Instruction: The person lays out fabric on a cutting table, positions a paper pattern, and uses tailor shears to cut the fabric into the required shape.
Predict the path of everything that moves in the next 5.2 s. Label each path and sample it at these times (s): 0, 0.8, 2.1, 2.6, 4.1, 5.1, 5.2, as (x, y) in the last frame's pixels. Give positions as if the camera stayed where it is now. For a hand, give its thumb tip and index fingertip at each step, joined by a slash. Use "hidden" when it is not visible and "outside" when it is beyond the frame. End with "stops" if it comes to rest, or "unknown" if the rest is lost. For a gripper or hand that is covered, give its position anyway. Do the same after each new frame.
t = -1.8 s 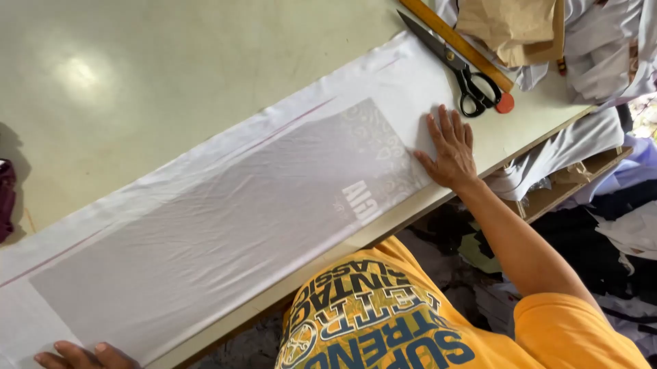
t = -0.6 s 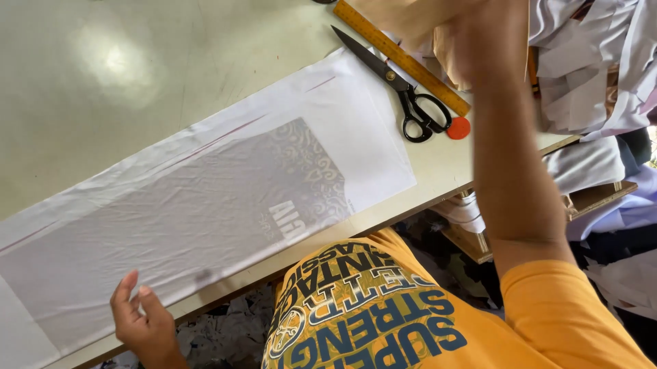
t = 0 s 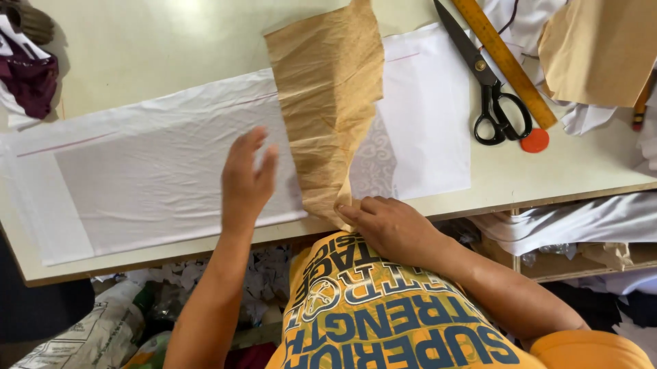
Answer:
brown paper pattern: (328, 103) (212, 79) (242, 163) (249, 155) (261, 176) (268, 174) (266, 173)
left hand: (275, 147)/(265, 127) (114, 61)/(101, 53) (124, 193)/(127, 188) (173, 162)/(164, 165) (176, 211)/(167, 205) (176, 209)/(167, 199) (176, 209)/(166, 199)
right hand: (360, 227)/(337, 209) (395, 183)/(392, 175) (362, 138)/(368, 118) (381, 160)/(396, 136) (362, 195)/(383, 167) (373, 202)/(392, 181) (366, 204)/(387, 180)

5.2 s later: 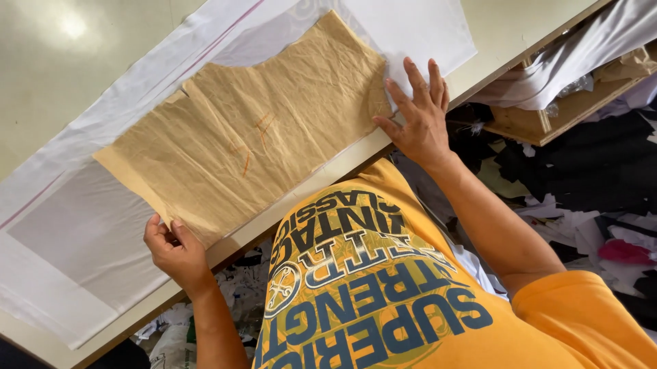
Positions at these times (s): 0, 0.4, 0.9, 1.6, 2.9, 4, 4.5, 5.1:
left hand: (174, 223)/(157, 217) (174, 226)/(158, 219) (168, 228)/(153, 220) (259, 169)/(231, 145) (122, 183)/(122, 192) (322, 116)/(318, 83) (322, 119)/(315, 87) (322, 122)/(314, 90)
right hand: (374, 118)/(386, 78) (373, 112)/(382, 77) (372, 111)/(383, 72) (314, 119)/(316, 66) (310, 122)/(312, 68) (312, 116)/(311, 67) (382, 60)/(401, 5) (363, 73)/(368, 70)

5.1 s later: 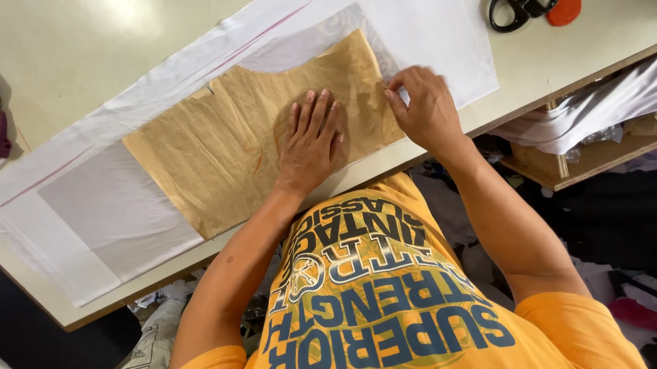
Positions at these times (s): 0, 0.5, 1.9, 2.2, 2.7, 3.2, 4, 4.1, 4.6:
brown paper pattern: (263, 138) (241, 148) (263, 132) stops
left hand: (340, 133)/(337, 102) (310, 140)/(300, 107) (346, 144)/(348, 112) (349, 147)/(349, 112) (348, 147)/(349, 112) (330, 146)/(323, 112) (369, 131)/(372, 116) (369, 132)/(371, 118) (373, 128)/(375, 117)
right hand: (387, 93)/(393, 91) (281, 130)/(270, 106) (377, 134)/(387, 94) (390, 132)/(399, 89) (389, 134)/(395, 91) (387, 139)/(392, 97) (395, 129)/(401, 90) (449, 70)/(462, 35) (516, 15)/outside

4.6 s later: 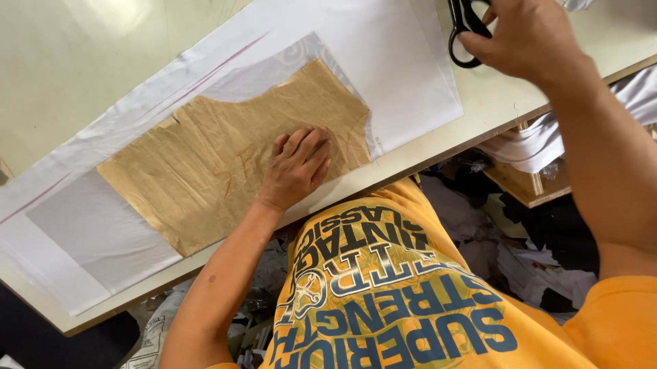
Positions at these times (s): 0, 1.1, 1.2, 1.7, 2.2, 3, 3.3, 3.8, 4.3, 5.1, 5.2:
black tailor shears: (465, 18) (395, 187) (393, 188) (383, 187) (372, 178) (399, 179) (424, 156) (425, 136) (412, 118) (421, 110) (433, 97)
left hand: (327, 155)/(330, 144) (327, 158)/(325, 138) (327, 158)/(325, 138) (325, 158)/(325, 138) (323, 158)/(324, 139) (322, 155)/(323, 134) (322, 155)/(323, 133) (321, 153)/(320, 136) (322, 155)/(320, 137) (327, 114)/(325, 98) (326, 116)/(325, 99)
right hand: (467, 40)/(487, 12) (393, 258)/(398, 233) (390, 257)/(396, 236) (364, 241)/(373, 227) (334, 221)/(346, 212) (372, 222)/(376, 210) (411, 198)/(412, 180) (415, 182)/(416, 163) (396, 162)/(400, 146) (408, 153)/(405, 135) (426, 135)/(423, 125)

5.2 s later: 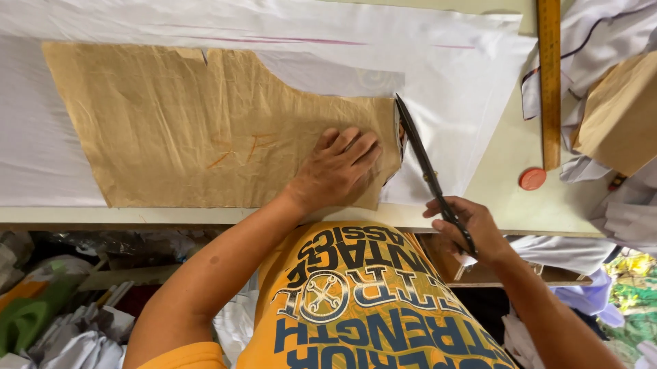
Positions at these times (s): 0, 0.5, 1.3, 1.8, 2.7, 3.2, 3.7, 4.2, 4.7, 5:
black tailor shears: (428, 172) (470, 124) (442, 113) (402, 112) (380, 132) (339, 135) (311, 121) (349, 78) (335, 68) (315, 62)
left hand: (370, 163)/(380, 148) (364, 160)/(373, 148) (361, 160)/(369, 148) (361, 166)/(372, 149) (267, 122)/(264, 123) (261, 126)/(261, 122) (259, 128)/(257, 121) (258, 131)/(253, 117) (252, 126)/(247, 118) (258, 132)/(252, 121)
right hand: (434, 222)/(431, 208) (503, 160)/(494, 140) (477, 148)/(477, 128) (435, 153)/(439, 136) (399, 181)/(410, 159) (344, 191)/(358, 169) (311, 177)/(324, 165) (377, 121)/(377, 108) (366, 107)/(365, 90) (347, 100)/(350, 84)

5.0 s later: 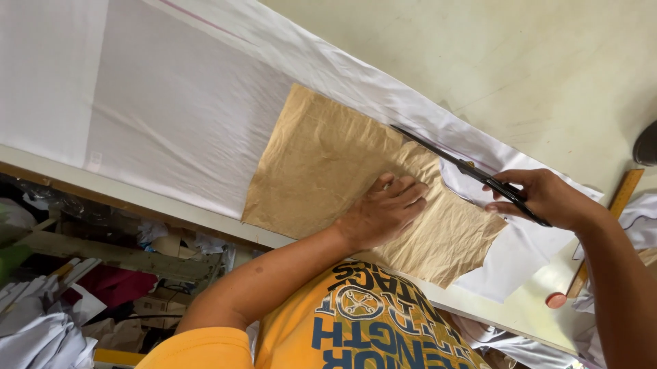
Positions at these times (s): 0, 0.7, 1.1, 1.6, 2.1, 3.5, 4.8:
black tailor shears: (465, 168) (422, 144) (397, 134) (369, 116) (329, 98) (221, 54) (137, 261)
left hand: (414, 209)/(420, 202) (411, 218)/(422, 204) (409, 222)/(417, 211) (408, 220)/(411, 213) (409, 219)/(413, 214) (404, 212)/(408, 214) (3, 154)/outside
right hand: (489, 211)/(488, 196) (447, 188)/(445, 176) (418, 177)/(423, 166) (391, 161)/(395, 152) (348, 147)/(354, 132) (255, 109)/(276, 110) (116, 308)/(128, 293)

